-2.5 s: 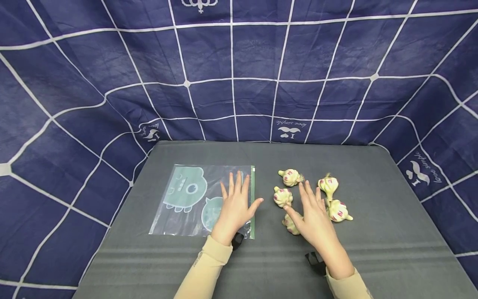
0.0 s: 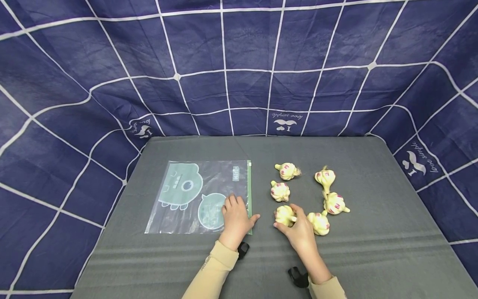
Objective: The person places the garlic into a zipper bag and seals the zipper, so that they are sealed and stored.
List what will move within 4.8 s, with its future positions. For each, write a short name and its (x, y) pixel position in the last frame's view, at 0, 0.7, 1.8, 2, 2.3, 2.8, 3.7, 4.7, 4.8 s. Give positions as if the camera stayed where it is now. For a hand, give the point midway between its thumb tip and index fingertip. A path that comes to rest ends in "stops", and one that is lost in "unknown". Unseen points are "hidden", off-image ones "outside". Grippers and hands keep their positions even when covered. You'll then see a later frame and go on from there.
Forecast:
garlic bulb: (285, 216) hidden (282, 216) (282, 216) (281, 215) (276, 212) (262, 194) (248, 188) (248, 188)
left hand: (247, 211) (244, 210) (242, 211) (240, 211) (237, 210) stops

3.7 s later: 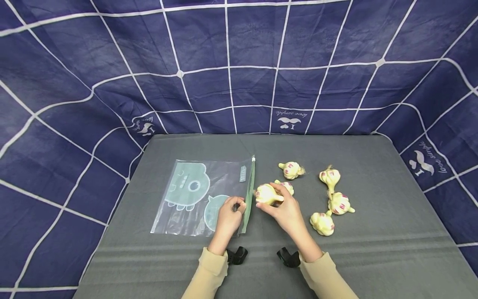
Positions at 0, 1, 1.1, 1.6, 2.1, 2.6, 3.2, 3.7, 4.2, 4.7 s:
garlic bulb: (266, 194) (252, 188) (252, 188) (254, 189) (256, 189) (257, 189) (251, 191) (247, 192) (241, 191) (232, 186)
left hand: (242, 209) (242, 207) (242, 207) (234, 202) (224, 202) (217, 194) (227, 196) stops
right hand: (262, 195) (248, 188) (249, 188) (248, 188) (251, 189) (252, 190) (249, 192) (245, 192) (238, 192) (233, 189)

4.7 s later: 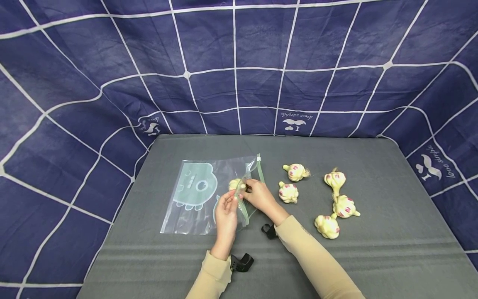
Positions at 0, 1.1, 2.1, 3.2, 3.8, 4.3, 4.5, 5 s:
garlic bulb: (327, 227) (327, 227) (327, 227) (326, 225) (325, 226) (325, 221) (323, 217) (300, 199)
right hand: (237, 190) (273, 189) (330, 210) (325, 226) (324, 227) (323, 221) (319, 216) (296, 200)

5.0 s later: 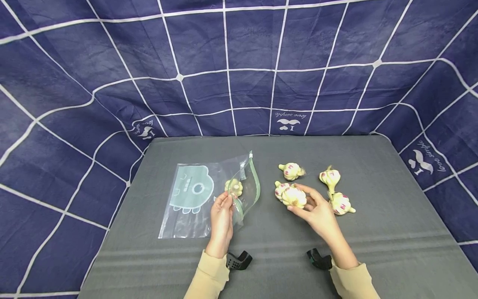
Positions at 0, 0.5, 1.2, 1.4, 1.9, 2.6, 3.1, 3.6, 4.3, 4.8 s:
garlic bulb: (294, 198) (260, 185) (247, 192) (245, 194) (240, 193) (236, 192) stops
right hand: (290, 199) (257, 186) (243, 193) (241, 195) (233, 193) (232, 195) (245, 190) (279, 180) (289, 189) (285, 192)

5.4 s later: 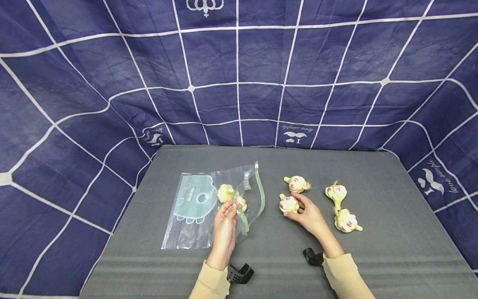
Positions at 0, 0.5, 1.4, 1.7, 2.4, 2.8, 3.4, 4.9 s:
garlic bulb: (289, 204) (288, 205) (280, 194) (274, 193) (263, 196) (256, 199) (253, 202) (244, 205)
right hand: (288, 205) (287, 206) (278, 195) (273, 194) (261, 198) (253, 200) (248, 204) (240, 208)

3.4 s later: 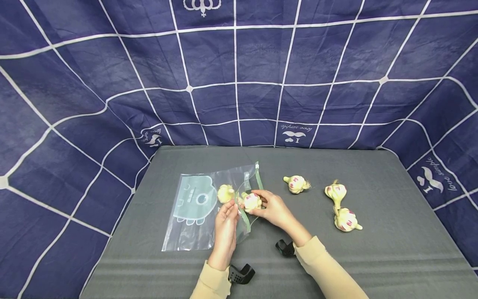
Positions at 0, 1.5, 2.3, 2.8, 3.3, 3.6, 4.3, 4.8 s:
right hand: (248, 204) (240, 209) (260, 204) (277, 204) (305, 209) (319, 211) (350, 212) (351, 217)

